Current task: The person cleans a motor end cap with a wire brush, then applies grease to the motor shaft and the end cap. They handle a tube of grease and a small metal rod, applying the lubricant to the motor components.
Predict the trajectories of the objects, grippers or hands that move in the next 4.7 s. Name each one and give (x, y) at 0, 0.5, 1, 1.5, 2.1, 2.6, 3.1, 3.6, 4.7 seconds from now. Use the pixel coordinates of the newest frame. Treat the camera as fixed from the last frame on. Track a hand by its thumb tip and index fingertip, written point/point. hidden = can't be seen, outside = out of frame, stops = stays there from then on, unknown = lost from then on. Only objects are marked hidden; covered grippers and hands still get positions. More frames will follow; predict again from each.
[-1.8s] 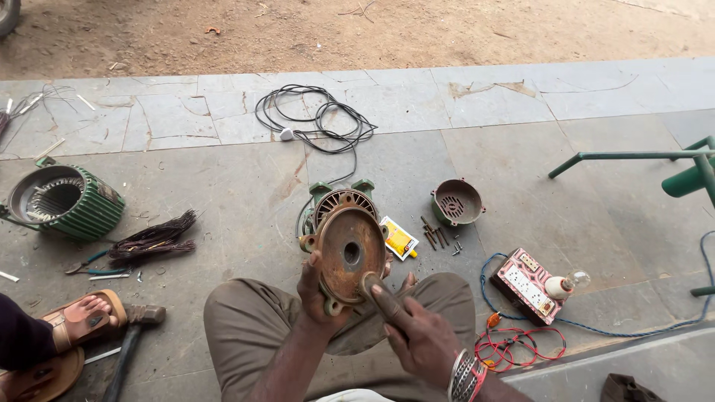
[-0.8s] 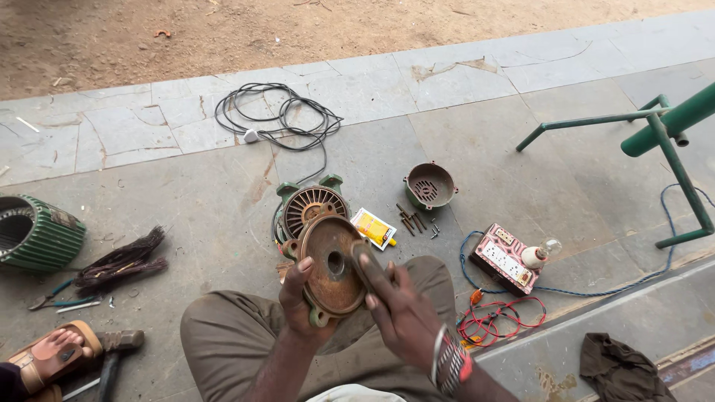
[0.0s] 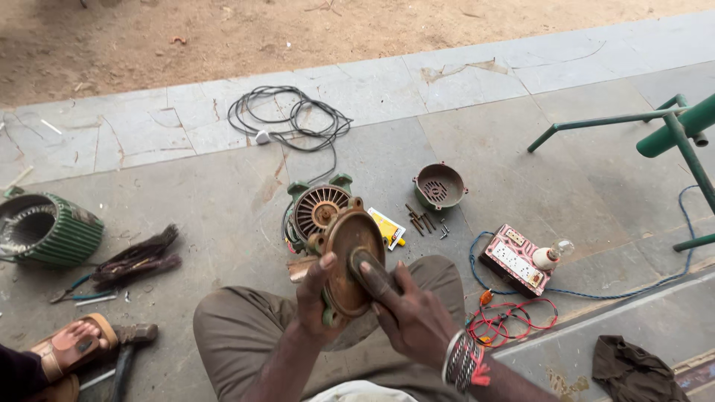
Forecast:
round rusty green motor end cap: (351, 262) (358, 264) (354, 252) (357, 250) (463, 293) (417, 308) (368, 253) (348, 267) (346, 270)
wire brush: (378, 283) (381, 290) (382, 281) (400, 300) (492, 299) (483, 319) (408, 259) (383, 303) (393, 345)
left hand: (326, 263)/(357, 242) (352, 267)/(358, 226) (359, 278)/(360, 223) (356, 293)/(354, 231) (427, 330)/(452, 282) (411, 252)/(451, 243) (366, 297)/(364, 217) (313, 262)/(352, 241) (360, 325)/(348, 238)
right hand: (377, 299)/(364, 252) (384, 328)/(378, 283) (382, 291)/(373, 247) (407, 322)/(378, 288) (466, 318)/(472, 272) (482, 353)/(480, 282) (414, 293)/(412, 253) (393, 320)/(370, 282) (406, 352)/(371, 332)

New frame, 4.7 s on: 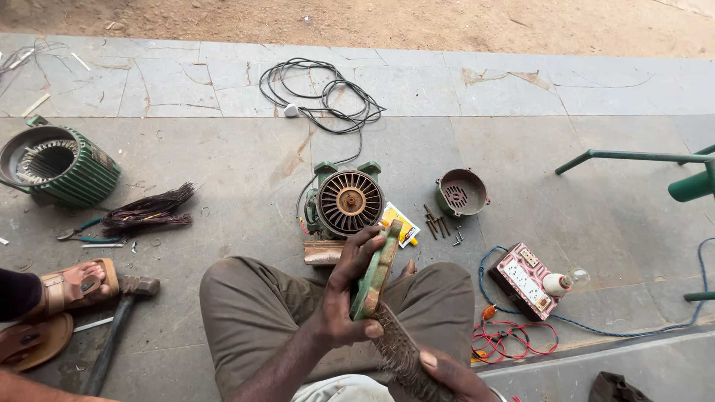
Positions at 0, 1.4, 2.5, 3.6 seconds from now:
round rusty green motor end cap: (377, 272) (399, 271) (486, 256) (494, 220)
wire brush: (407, 355) (387, 354) (488, 259) (495, 268)
left hand: (385, 332)/(383, 239) (374, 298)/(372, 231) (403, 259)/(424, 256) (402, 307)/(399, 297)
right hand: (421, 365)/(386, 338) (434, 368)/(397, 350) (514, 246)/(517, 234) (488, 235)/(494, 229)

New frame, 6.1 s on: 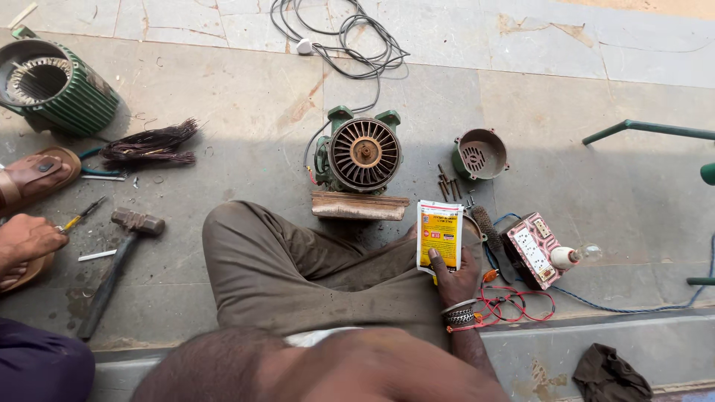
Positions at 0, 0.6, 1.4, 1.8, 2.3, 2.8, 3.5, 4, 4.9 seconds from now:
yellow and white grease pouch: (439, 237) (361, 274) (337, 299) (338, 301) (325, 280) (346, 258) (305, 193) (324, 157) (327, 149)
small yellow screw cap: (437, 280) (393, 260) (387, 282) (391, 278) (451, 193) (423, 169) stops
right hand: (428, 247)/(438, 241) (409, 253)/(402, 265) (394, 267)/(397, 284) (406, 279)/(396, 273) (449, 190)/(456, 179) (433, 146)/(439, 138) (426, 145)/(436, 137) (429, 162)/(433, 157) (442, 157)/(443, 153)

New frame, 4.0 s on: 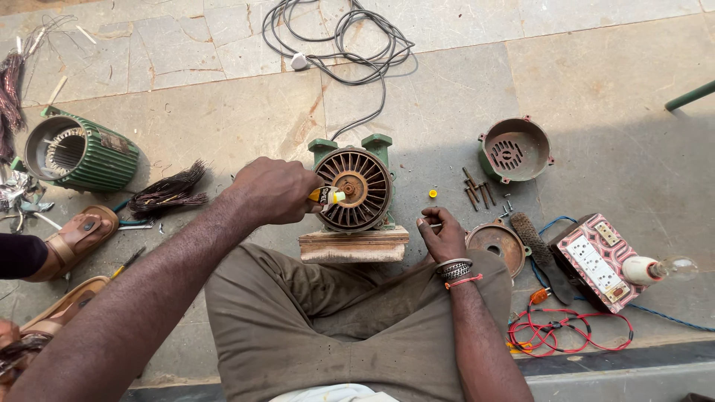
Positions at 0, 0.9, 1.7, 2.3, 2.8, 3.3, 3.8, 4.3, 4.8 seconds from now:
yellow and white grease pouch: (318, 197) (335, 189) (299, 202) (319, 236) (324, 242) (326, 242) (308, 253) (313, 265) (314, 262)
left hand: (320, 210)/(301, 198) (333, 202)/(313, 190) (310, 217)/(303, 196) (331, 238)/(319, 224) (339, 240)/(327, 238) (346, 235)/(326, 238) (329, 234)/(312, 243) (325, 244)/(319, 250) (327, 241)/(316, 252)
right hand: (411, 211)/(418, 201) (421, 208)/(426, 199) (340, 228)/(344, 190) (378, 239)/(350, 205) (383, 242)/(355, 209) (378, 246)/(357, 207) (393, 208)/(392, 167) (350, 184)/(350, 131) (380, 150)/(370, 130)

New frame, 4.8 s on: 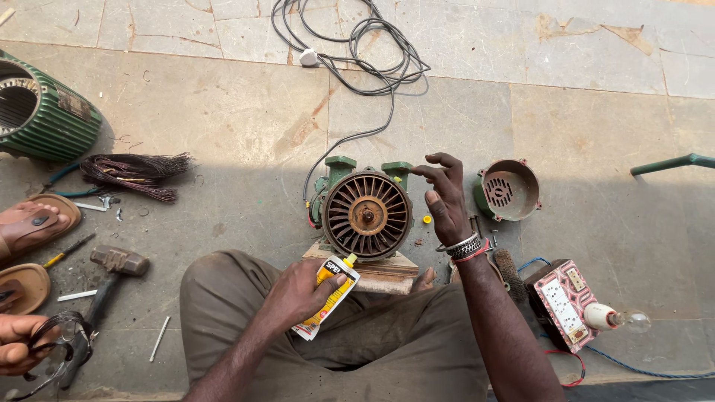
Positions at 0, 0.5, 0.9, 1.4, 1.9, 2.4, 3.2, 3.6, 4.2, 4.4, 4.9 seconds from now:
yellow and white grease pouch: (325, 296) (326, 295) (326, 298) (326, 299) (326, 299) (327, 301) (324, 305) (338, 317) (347, 318) (334, 310) (331, 303)
left hand: (344, 276)/(326, 284) (345, 275)/(326, 282) (345, 276)/(327, 284) (345, 277)/(327, 285) (345, 278)/(327, 287) (346, 281)/(330, 287) (343, 285)/(328, 286) (354, 303)/(342, 298) (366, 302)/(354, 293) (353, 292)/(336, 298) (347, 286)/(334, 292)
right hand: (426, 196)/(413, 169) (427, 203)/(414, 189) (425, 222)/(414, 191) (418, 232)/(413, 193) (430, 256)/(418, 223) (404, 276)/(410, 236) (384, 284)/(405, 250) (389, 308)/(375, 271) (414, 315)/(388, 279) (441, 282)/(416, 252) (350, 210)/(342, 166)

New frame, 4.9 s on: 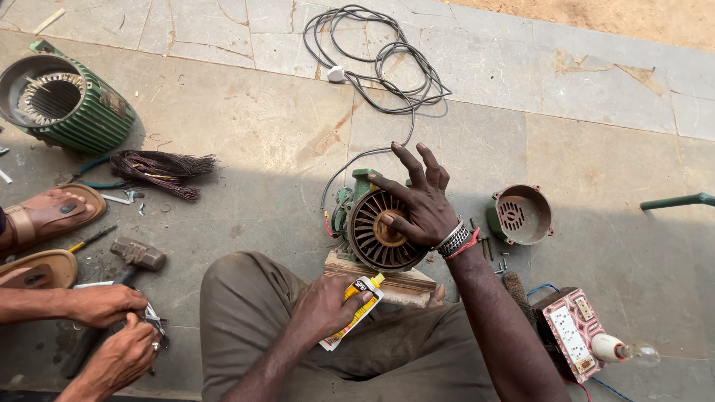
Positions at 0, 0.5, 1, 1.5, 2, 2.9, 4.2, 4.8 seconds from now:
yellow and white grease pouch: (352, 310) (343, 308) (318, 316) (304, 315) (297, 315) (267, 332) (283, 347) (304, 352)
left hand: (369, 295)/(355, 300) (360, 293)/(356, 286) (329, 295)/(328, 299) (310, 291)/(319, 299) (302, 289)/(310, 299) (269, 305)/(281, 313) (288, 323)/(300, 329) (314, 329)/(319, 336)
right hand: (380, 221)/(374, 180) (366, 211)/(372, 179) (338, 222)/(345, 186) (328, 234)/(337, 208) (334, 219)/(350, 204) (336, 294)/(321, 253) (382, 311)/(384, 287) (397, 307)/(413, 282)

